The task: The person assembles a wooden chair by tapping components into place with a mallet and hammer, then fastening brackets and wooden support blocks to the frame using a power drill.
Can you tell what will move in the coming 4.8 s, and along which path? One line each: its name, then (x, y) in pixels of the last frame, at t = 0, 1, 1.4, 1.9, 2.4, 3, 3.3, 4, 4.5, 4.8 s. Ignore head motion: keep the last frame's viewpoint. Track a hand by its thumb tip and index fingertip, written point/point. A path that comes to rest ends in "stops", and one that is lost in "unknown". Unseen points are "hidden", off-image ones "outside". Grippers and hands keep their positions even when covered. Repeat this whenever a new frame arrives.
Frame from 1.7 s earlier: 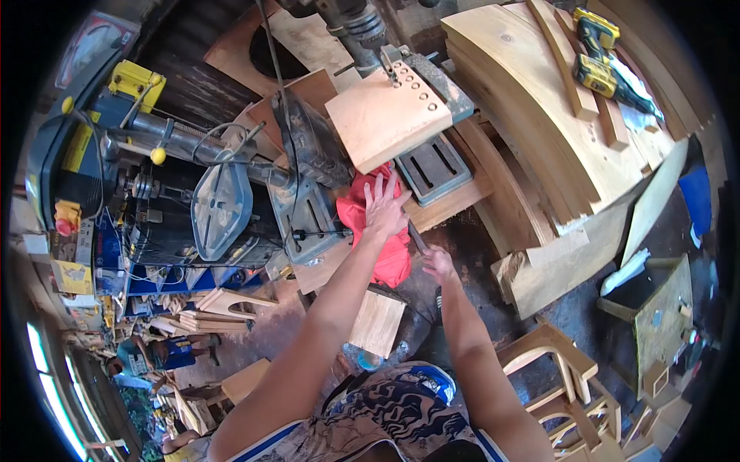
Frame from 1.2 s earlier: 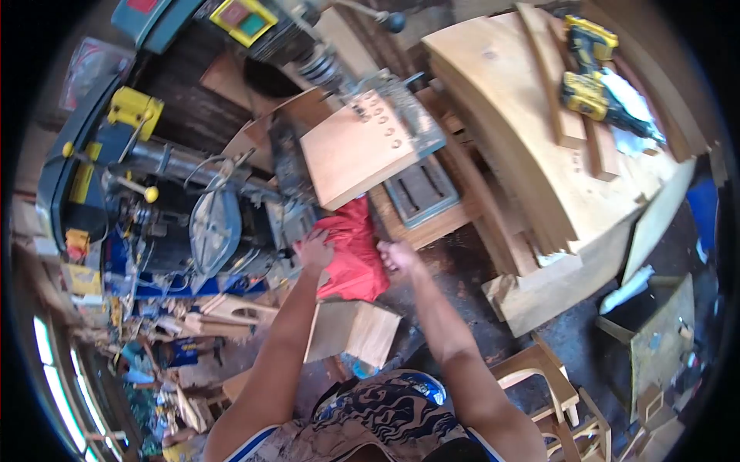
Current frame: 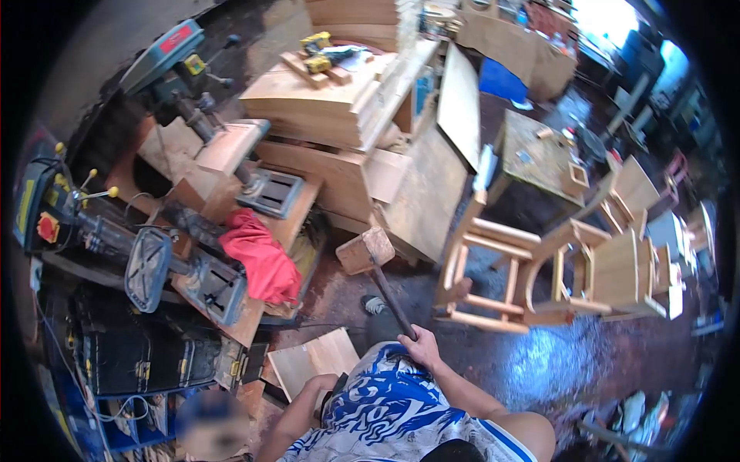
wooden mallet: (372, 266) (588, 396) (643, 382) hidden hidden (691, 336) (694, 319) (697, 286) (690, 249) (687, 225)
left hand: (342, 390)/(339, 388) (514, 391)/(507, 384) (581, 385)/(573, 377) (628, 356)/(620, 354) (648, 348)/(642, 348) (680, 318)/(676, 316) (697, 294)/(696, 294) (684, 280)/(682, 284) (676, 245)/(672, 249) (666, 203)/(663, 204)
right hand: (401, 338)/(406, 339) (578, 428)/(580, 430) (625, 393)/(622, 396) (618, 400)/(615, 405) (646, 386)/(642, 390) (687, 343)/(686, 346) (677, 350)/(676, 354) (696, 296)/(695, 300) (692, 261)/(691, 262) (690, 233)/(689, 235)

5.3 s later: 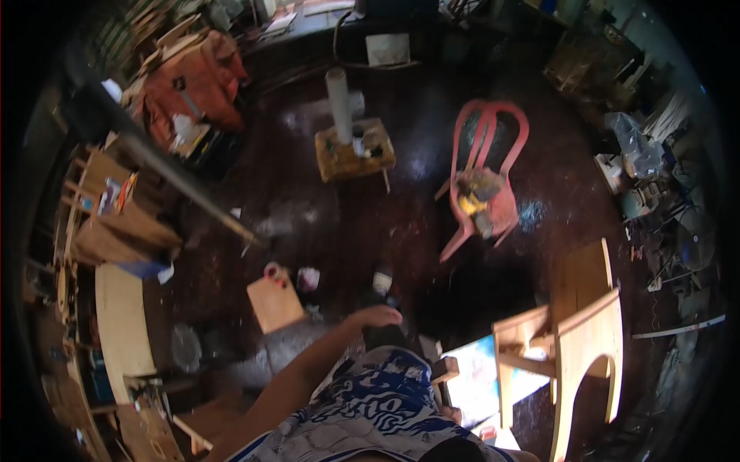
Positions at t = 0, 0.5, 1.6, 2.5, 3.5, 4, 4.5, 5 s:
wooden mallet: (444, 374) (487, 127) (530, 88) (571, 107) (614, 114) hidden hidden hidden
left hand: (400, 322)/(402, 321) (359, 180)/(358, 186) (498, 84)/(497, 88) (511, 65)/(508, 66) (620, 101)/(620, 103) (624, 108)/(627, 112) (597, 82)/(596, 84) (607, 97)/(605, 99)
right hand: (440, 408)/(440, 415) (479, 153)/(481, 156) (531, 90)/(534, 93) (565, 103)/(565, 109) (609, 109)/(608, 109) (611, 108)/(611, 109) (615, 116)/(614, 116) (616, 116)/(616, 117)

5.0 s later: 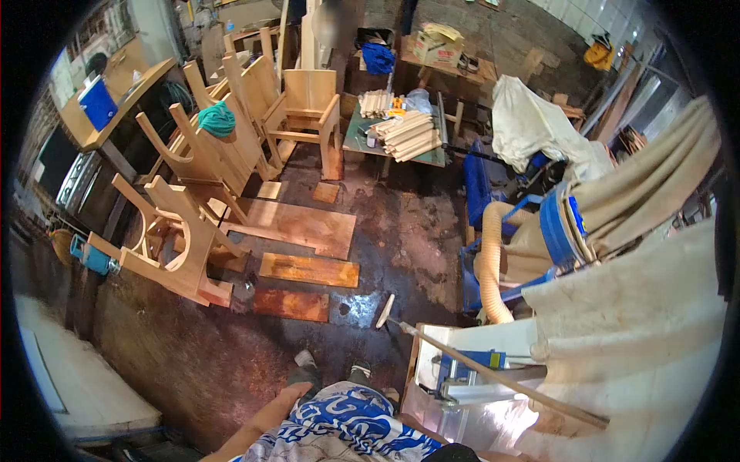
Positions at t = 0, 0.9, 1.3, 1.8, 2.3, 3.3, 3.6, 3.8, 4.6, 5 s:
wooden mallet: hidden (350, 319) (296, 215) (278, 237) (286, 271) (185, 447) outside outside hidden hidden
left hand: (315, 386)/(315, 385) (229, 325)/(229, 332) (241, 324)/(241, 332) (257, 325)/(258, 329) (241, 343)/(251, 356) outside outside outside unknown
right hand: (387, 418)/(392, 422) (351, 330)/(358, 335) (304, 224)/(314, 225) (297, 239)/(300, 239) (298, 258)/(303, 258) (179, 445)/(179, 442) outside outside unknown

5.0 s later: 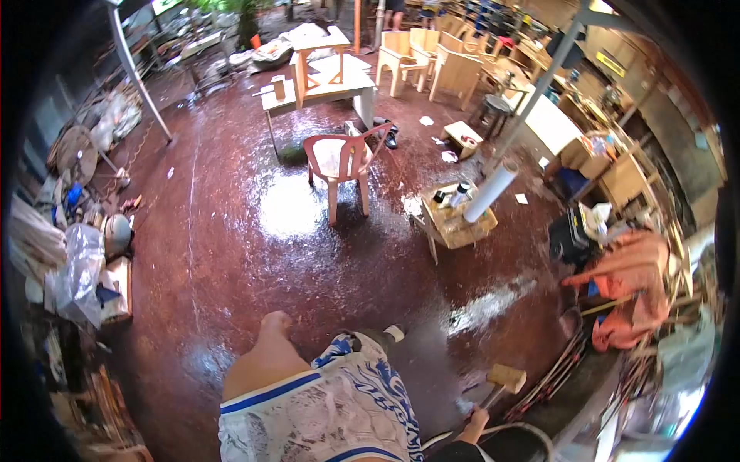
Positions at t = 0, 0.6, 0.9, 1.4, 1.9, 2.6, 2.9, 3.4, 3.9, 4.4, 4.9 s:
wooden mallet: (503, 382) (537, 346) (547, 332) (576, 210) (564, 222) (473, 121) (467, 115) (450, 96) (389, 63) (357, 58) (362, 64)
left hand: (286, 320)/(287, 324) (550, 261)/(545, 261) (471, 256)/(461, 256) (510, 260)/(508, 262) (525, 183)/(523, 186) (512, 163)/(513, 169) (466, 128)/(465, 133) (439, 85)/(440, 89) (390, 49)/(388, 50) (337, 27)/(334, 27) (331, 28)/(329, 29)
right hand: (474, 405)/(472, 408) (510, 354)/(508, 361) (559, 329)/(559, 334) (586, 227)/(587, 228) (579, 223)/(580, 225) (502, 117)/(505, 118) (491, 108)/(493, 110) (461, 78)/(461, 81) (403, 47)/(403, 49) (374, 46)/(374, 46) (328, 49)/(326, 50)

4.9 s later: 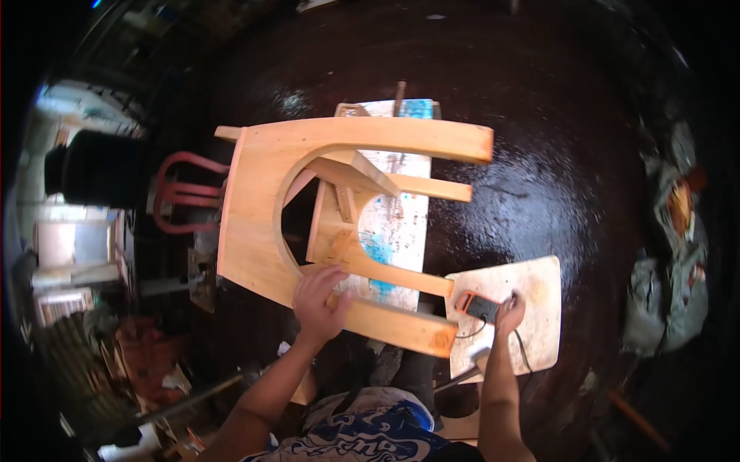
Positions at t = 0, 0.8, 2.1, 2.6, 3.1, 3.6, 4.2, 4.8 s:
metal hammer with wooden handle: (400, 97) (372, 101) hidden (186, 437) outside outside outside outside
left hand: (348, 289)/(342, 276) (351, 301)/(346, 277) (301, 403)/(306, 402) outside outside outside outside outside
right hand: (511, 299)/(515, 292) (393, 147)/(399, 141) (289, 388)/(289, 381) (165, 437)/(172, 436) outside outside outside outside

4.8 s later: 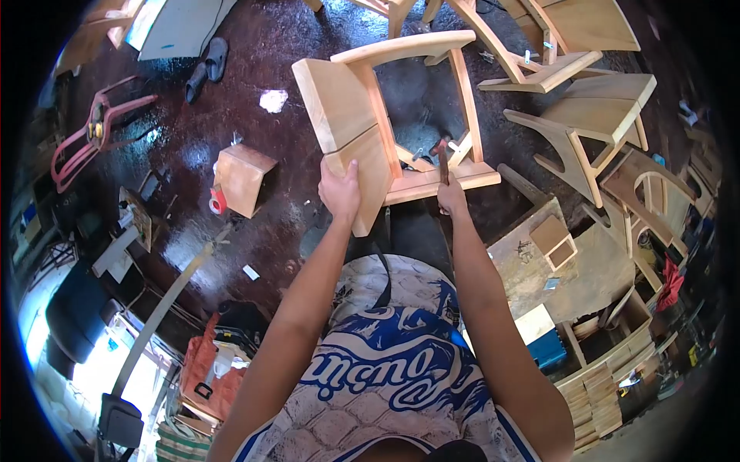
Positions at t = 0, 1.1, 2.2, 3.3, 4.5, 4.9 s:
metal hammer with wooden handle: (444, 167) (469, 139) (474, 218) (458, 236) (462, 250) (473, 251)
seatless wooden armchair: (384, 129) (385, 131) (382, 131) (388, 136) (387, 145) (377, 152)
left hand: (353, 161)/(337, 157) (353, 162)/(332, 154) (358, 166)/(345, 153) (358, 186)/(335, 146) (335, 212)/(323, 171) (335, 256)/(316, 221)
right hand: (443, 184)/(443, 181) (462, 165)/(473, 149) (443, 248)/(453, 242) (437, 241)/(439, 238) (432, 249)/(438, 247) (441, 252)/(454, 253)

